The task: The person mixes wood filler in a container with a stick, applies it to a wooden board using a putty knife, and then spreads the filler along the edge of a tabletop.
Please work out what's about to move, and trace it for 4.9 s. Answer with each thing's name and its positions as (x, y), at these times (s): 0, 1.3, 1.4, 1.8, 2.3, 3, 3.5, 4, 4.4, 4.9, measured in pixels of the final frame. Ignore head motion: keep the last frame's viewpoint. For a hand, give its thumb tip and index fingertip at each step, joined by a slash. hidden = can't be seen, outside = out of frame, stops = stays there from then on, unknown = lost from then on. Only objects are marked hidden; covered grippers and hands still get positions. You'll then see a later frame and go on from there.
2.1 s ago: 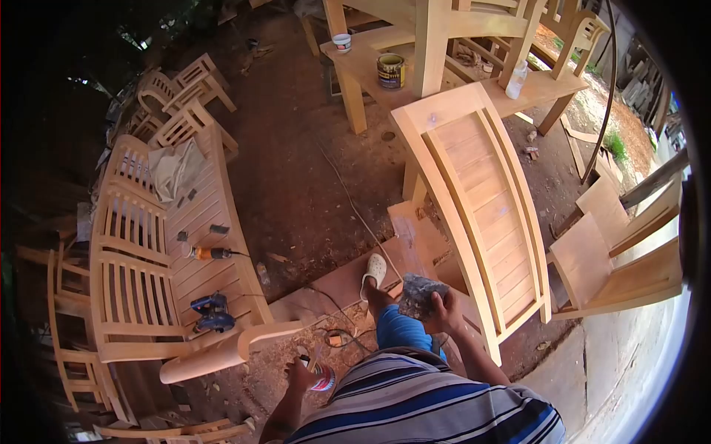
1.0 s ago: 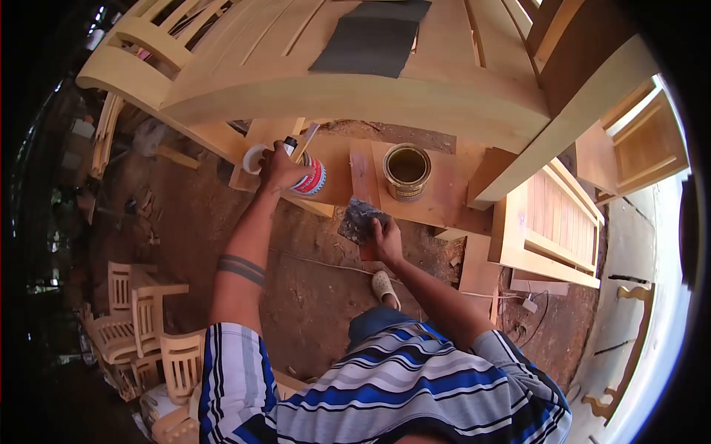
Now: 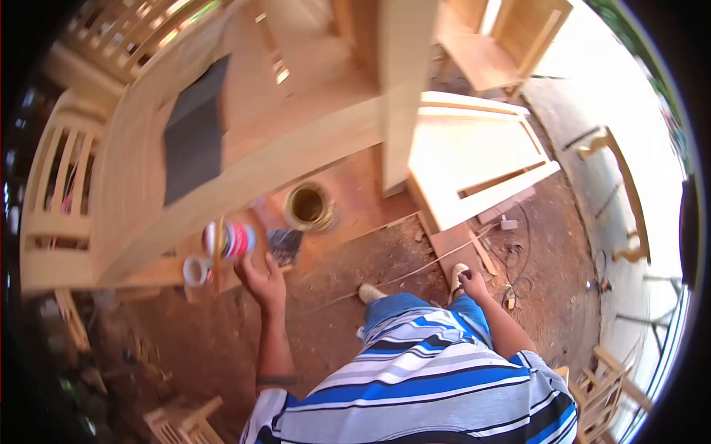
left hand: (268, 256)/(251, 250) (524, 225)/(524, 228) (529, 217)/(529, 220) (570, 193)/(568, 195) (628, 176)/(625, 175) (628, 181)/(632, 176) (630, 181)/(631, 177) (596, 206)/(593, 206) (603, 202)/(601, 202) (590, 243)/(587, 247)
right hand: (460, 274)/(461, 275) (567, 314)/(564, 316) (567, 317)/(564, 318) (556, 307)/(554, 307) (647, 263)/(645, 264) (638, 239)/(636, 241) (633, 230)/(630, 232) (625, 247)/(623, 249) (626, 231)/(624, 233) (618, 266)/(616, 268)

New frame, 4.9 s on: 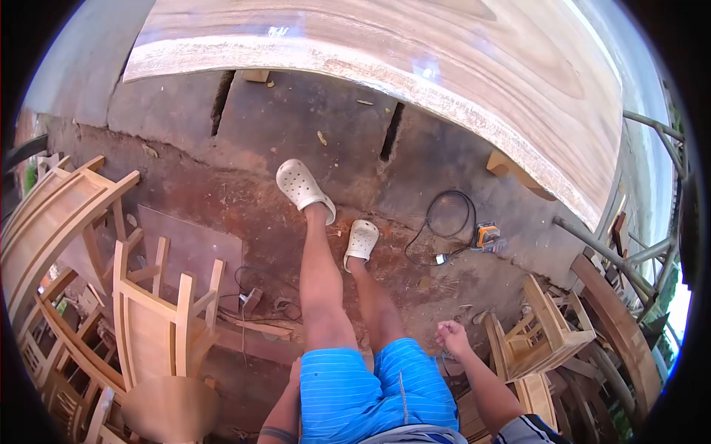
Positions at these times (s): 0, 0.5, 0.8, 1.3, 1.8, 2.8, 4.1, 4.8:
left hand: (311, 356)/(311, 359) (316, 371)/(317, 376) (311, 375)/(320, 380) outside outside outside outside outside
right hand: (438, 325)/(436, 326) (403, 316)/(404, 316) (311, 401)/(304, 389) outside outside outside outside outside

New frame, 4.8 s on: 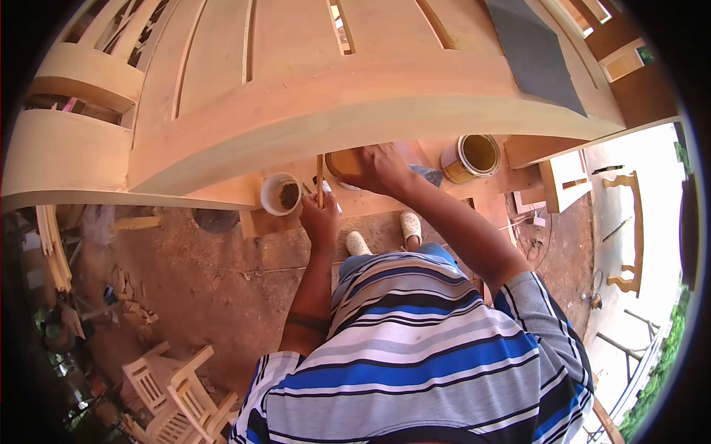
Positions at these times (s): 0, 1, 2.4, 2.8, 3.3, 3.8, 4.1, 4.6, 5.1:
round metal can lid: (342, 164) hidden (496, 179) stops
wooden mixing stick: (320, 180) (306, 186) (328, 183) (348, 161) (380, 156) (347, 169) (341, 170) (347, 172) (347, 172)
flat metal putty scraper: (428, 175) (428, 175) (428, 175) (428, 175) (428, 175) (428, 175) (424, 194) stops
left hand: (328, 194)/(317, 196) (327, 208)/(327, 210) (318, 215)/(306, 207) (300, 185)/(295, 174) (349, 147)/(349, 141) (315, 183)/(311, 184) (300, 202)/(295, 195) (307, 212)/(309, 196) (304, 206)/(300, 197)
right hand: (343, 176)/(345, 133) (336, 172)/(337, 139) (516, 189)/(503, 180) (465, 200)/(457, 203) (447, 201)/(438, 208) (444, 197)/(435, 205) (448, 203)/(438, 211) (439, 199)/(429, 211) (436, 199)/(424, 203)

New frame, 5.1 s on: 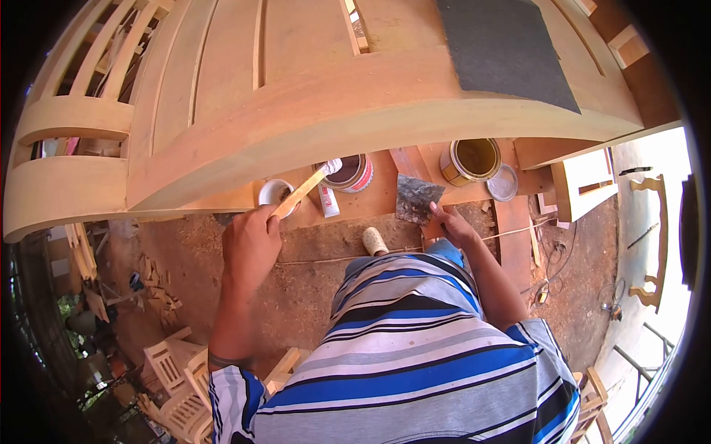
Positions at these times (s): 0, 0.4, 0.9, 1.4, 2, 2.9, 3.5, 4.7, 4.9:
wooden mixing stick: (306, 189) (316, 189) (308, 193) (288, 200) (307, 193) (297, 183) (301, 197) (292, 190) (305, 184)
flat metal putty scraper: (418, 200) (418, 200) (418, 199) (418, 199) (418, 200) (419, 199) (418, 200) (412, 224) (427, 254)
narrow wooden mixing board: (413, 173) (412, 174) (413, 172) (413, 173) (413, 172) (413, 173) (413, 174) (409, 193) (423, 204)
left hand: (276, 218)/(274, 209) (280, 216)/(281, 212) (269, 218)/(266, 212) (261, 224)/(264, 228) (280, 224)/(277, 224) (268, 204)/(256, 214) (274, 225)/(267, 222) (274, 214)/(271, 205) (278, 218)/(277, 209)
right hand: (432, 203)/(422, 207) (432, 203)/(422, 208) (434, 207)/(425, 210) (430, 205)/(423, 209) (429, 204)/(422, 208) (431, 203)/(423, 211) (427, 205)/(421, 206) (419, 232)/(415, 222) (432, 261)/(427, 244)

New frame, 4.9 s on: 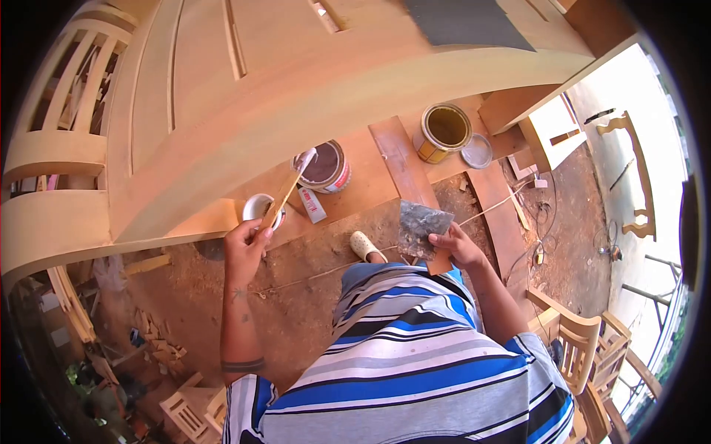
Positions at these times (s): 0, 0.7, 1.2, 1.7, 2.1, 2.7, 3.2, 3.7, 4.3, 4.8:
wooden mixing stick: (288, 190) (345, 198) (387, 196) (389, 188) (370, 205) (389, 201) (391, 200) (389, 200) (382, 213) (405, 208)
flat metal putty scraper: (423, 230) (447, 239) (452, 238) (454, 242) (454, 250) (462, 251) (471, 251) (471, 252) (466, 250) (464, 250)
narrow wooden mixing board: (408, 184) (427, 192) (433, 188) (431, 192) (428, 200) (440, 201) (448, 198) (443, 196) stops
left hand: (268, 229)/(265, 221) (322, 247)/(317, 234) (351, 237)/(354, 213) (343, 239)/(361, 214) (322, 261)/(342, 235) (339, 268)/(359, 236) (340, 258)/(361, 236) (365, 259)/(366, 235) (349, 266)/(354, 240) (346, 286)/(370, 232)
right hand: (430, 237)/(420, 223) (458, 244)/(443, 229) (464, 245)/(448, 225) (473, 248)/(450, 227) (474, 253)/(450, 234) (482, 257)/(457, 237) (493, 255)/(465, 235) (494, 255)/(462, 239) (487, 255)/(460, 236) (477, 260)/(459, 237)

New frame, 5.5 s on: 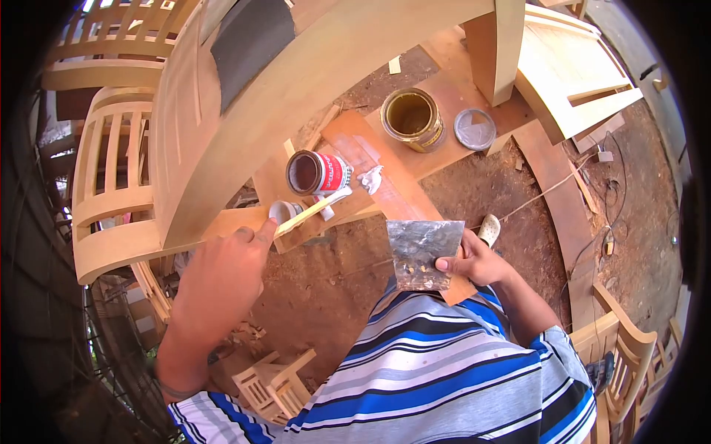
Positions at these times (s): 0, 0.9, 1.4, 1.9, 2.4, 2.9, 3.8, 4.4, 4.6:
wooden mixing stick: (312, 210) (321, 215) (333, 210) (347, 199) (330, 201) (347, 215) (325, 225) (343, 191) (346, 191)
flat metal putty scraper: (423, 253) (424, 246) (412, 254) (420, 257) (428, 248) (432, 257) (440, 243) (427, 249) (426, 251)
narrow wooden mixing board: (396, 195) (388, 192) (377, 200) (382, 203) (392, 187) (403, 202) (404, 180) (392, 188) (390, 190)
left hand: (245, 257)/(269, 221) (295, 263)/(293, 242) (302, 247)/(300, 237) (322, 248)/(317, 228) (311, 244)/(302, 238) (328, 252)/(322, 245) (306, 259)/(301, 255) (329, 241)/(317, 227) (329, 237)/(317, 225)
right hand: (435, 265)/(424, 238) (441, 255)/(424, 233) (431, 259)/(411, 240) (435, 263)/(416, 243) (439, 257)/(427, 231) (445, 264)/(431, 244) (453, 255)/(436, 227) (439, 260)/(427, 233) (439, 262)/(424, 234)

